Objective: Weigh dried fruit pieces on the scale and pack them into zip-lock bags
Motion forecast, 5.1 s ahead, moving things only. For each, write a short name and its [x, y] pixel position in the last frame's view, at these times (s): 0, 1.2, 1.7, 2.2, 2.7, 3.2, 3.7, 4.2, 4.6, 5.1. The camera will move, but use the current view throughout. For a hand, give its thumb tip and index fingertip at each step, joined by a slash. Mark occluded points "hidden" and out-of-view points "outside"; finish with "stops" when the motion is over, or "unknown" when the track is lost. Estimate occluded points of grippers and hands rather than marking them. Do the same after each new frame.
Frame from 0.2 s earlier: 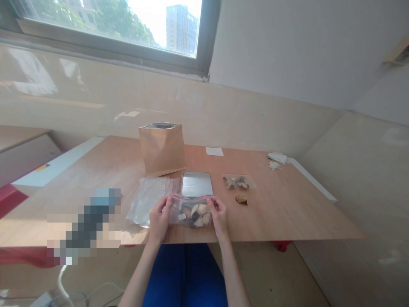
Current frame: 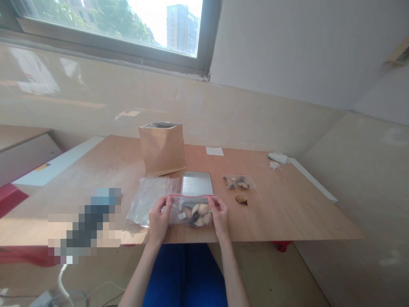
filled zip-lock bag with white label: [191, 211] [193, 211] [193, 211] [191, 212] [194, 215] [191, 220] [192, 222] [192, 225] stops
left hand: [171, 198]/[174, 200] [176, 200]/[176, 200] [177, 200]/[177, 201] [175, 200]/[175, 201] [179, 203]/[180, 206] [174, 209]/[172, 213] [178, 213]/[179, 211] [176, 215]/[178, 214] [180, 215]/[181, 213] [185, 216]/[184, 212]
right hand: [209, 198]/[206, 200] [211, 197]/[209, 199] [208, 198]/[205, 200] [206, 198]/[204, 201] [210, 209]/[207, 209] [206, 211]/[204, 208] [204, 210]/[203, 209] [204, 213]/[203, 210] [198, 215]/[196, 212] [201, 213]/[199, 213]

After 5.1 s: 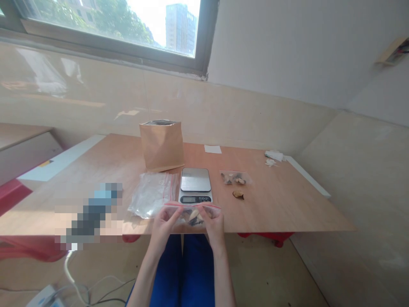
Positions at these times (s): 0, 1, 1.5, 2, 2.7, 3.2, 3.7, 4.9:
filled zip-lock bag with white label: [190, 217] [188, 217] [187, 219] [189, 218] [210, 199] [238, 184] stops
brown paper pouch: [162, 146] [162, 146] [162, 146] [162, 146] [162, 146] [162, 146] [162, 146] [167, 174]
brown dried fruit piece: [238, 195] [238, 195] [238, 195] [238, 195] [239, 195] [270, 211] [206, 176] [201, 177]
left hand: [183, 207]/[182, 205] [185, 211]/[185, 208] [185, 209]/[185, 209] [166, 196]/[178, 207] [204, 187]/[207, 188] [234, 196]/[238, 189] [171, 129]/[169, 112] [165, 189]/[168, 182]
right hand: [198, 205]/[197, 206] [189, 211]/[188, 210] [189, 207]/[188, 215] [222, 203]/[197, 216] [239, 192]/[240, 191] [267, 209]/[269, 209] [209, 180]/[213, 176] unknown

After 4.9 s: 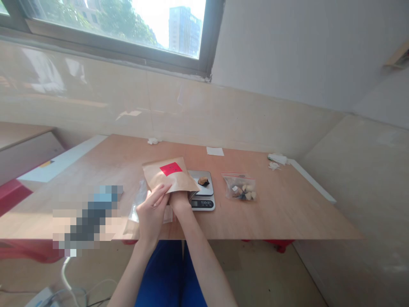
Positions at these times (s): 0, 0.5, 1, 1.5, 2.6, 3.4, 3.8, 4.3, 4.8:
brown paper pouch: [169, 177] [169, 175] [170, 173] [172, 166] [164, 164] [166, 163] [167, 163] [171, 163] [173, 156]
handful of dried fruit pieces: hidden hidden [178, 190] [186, 181] [189, 180] stops
left hand: [167, 193]/[170, 185] [169, 188]/[170, 182] [170, 185]/[169, 179] [173, 176]/[174, 172] [157, 174]/[153, 172] [156, 174]/[152, 171] [156, 175]/[154, 173] [154, 177]/[157, 174] [156, 150]/[158, 151]

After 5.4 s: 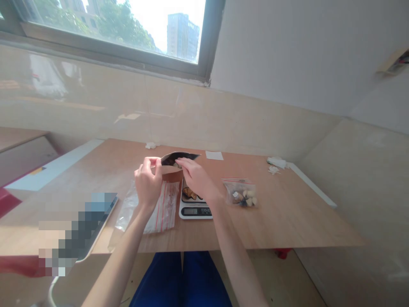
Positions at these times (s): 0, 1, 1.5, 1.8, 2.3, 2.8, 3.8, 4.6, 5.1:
brown paper pouch: [174, 165] [177, 170] [164, 151] stops
clear zip-lock bag: hidden hidden hidden hidden [149, 206] [149, 207] [163, 189] [174, 193] [167, 193]
left hand: [159, 160]/[160, 162] [164, 185]/[169, 174] [151, 154]/[140, 147] [160, 188]/[158, 187] [162, 201]/[159, 209] [161, 201]/[159, 210] [158, 182]/[159, 190] [177, 178]/[175, 185] [169, 177]/[171, 180]

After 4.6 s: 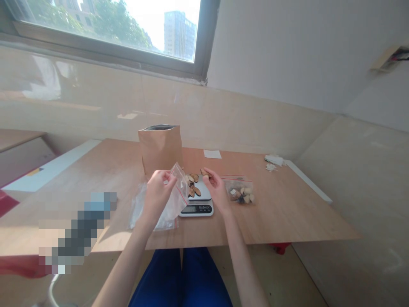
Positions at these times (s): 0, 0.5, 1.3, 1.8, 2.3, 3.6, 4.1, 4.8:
clear zip-lock bag: [171, 191] [165, 191] [165, 190] [165, 193] [161, 193] [167, 174] [168, 178] [168, 184]
handful of dried fruit pieces: [194, 189] [194, 189] [198, 185] [169, 190] hidden hidden hidden hidden
pale dried fruit piece: [186, 180] [186, 180] [186, 180] [186, 181] [187, 182] hidden [173, 178] hidden
left hand: [174, 176]/[173, 183] [166, 176]/[169, 179] [162, 181]/[166, 183] [160, 184]/[164, 188] [149, 185]/[153, 190] [168, 174]/[173, 170] [153, 173]/[157, 172] [158, 174]/[160, 175]
right hand: [204, 178]/[202, 169] [183, 173]/[179, 166] [196, 185]/[193, 182] [169, 181]/[168, 177] [184, 188]/[184, 179] [169, 178]/[162, 174] [176, 187]/[182, 175] [171, 166]/[171, 151]

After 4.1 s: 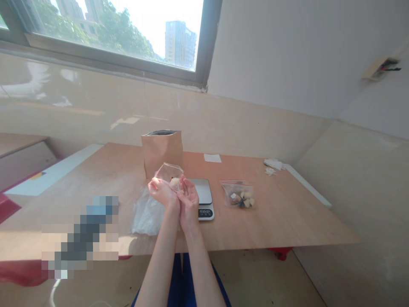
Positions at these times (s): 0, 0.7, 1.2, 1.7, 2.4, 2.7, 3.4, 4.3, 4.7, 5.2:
clear zip-lock bag: [169, 182] [170, 188] [191, 199] [193, 220] [194, 228] [193, 228] [192, 227] [193, 229] [195, 231] [196, 231]
left hand: [155, 177]/[159, 176] [160, 179]/[162, 179] [166, 193]/[167, 193] [173, 203]/[175, 207] [169, 211]/[172, 214] [166, 210]/[172, 215] [173, 214]/[171, 218] [175, 218]/[177, 219] [182, 218]/[182, 221] [184, 220]/[183, 217]
right hand: [178, 191]/[184, 179] [173, 170]/[174, 156] [202, 194]/[196, 188] [221, 204]/[214, 206] [225, 211]/[214, 214] [224, 213]/[214, 217] [219, 215]/[216, 213] [215, 214]/[209, 217] [215, 216]/[211, 217] [211, 220]/[208, 221]

